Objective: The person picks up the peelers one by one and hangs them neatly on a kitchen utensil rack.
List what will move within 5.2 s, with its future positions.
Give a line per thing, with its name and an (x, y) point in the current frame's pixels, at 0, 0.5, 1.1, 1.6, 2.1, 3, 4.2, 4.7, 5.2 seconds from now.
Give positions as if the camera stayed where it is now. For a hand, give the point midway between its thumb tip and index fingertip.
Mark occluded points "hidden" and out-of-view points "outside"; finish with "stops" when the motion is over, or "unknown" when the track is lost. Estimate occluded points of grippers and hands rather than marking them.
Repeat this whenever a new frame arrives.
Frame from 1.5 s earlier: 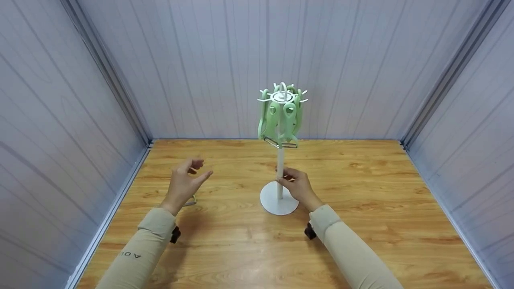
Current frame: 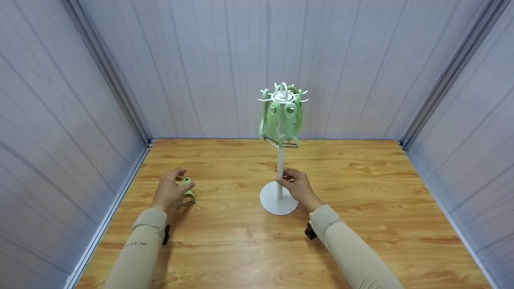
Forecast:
light green peeler: (187, 191) (188, 190) (189, 189) (190, 192) (193, 188) (204, 175) (227, 161) (234, 153) (237, 147)
left hand: (187, 176) (187, 180) (189, 183) (187, 186) (192, 183) (203, 171) (227, 158) (235, 151) (236, 143)

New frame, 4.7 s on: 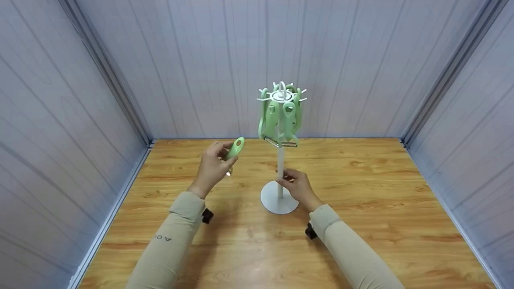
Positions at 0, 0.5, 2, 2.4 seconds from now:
light green peeler: (233, 153) (236, 147) (245, 115) (253, 113)
left hand: (234, 151) (236, 143) (246, 112) (251, 110)

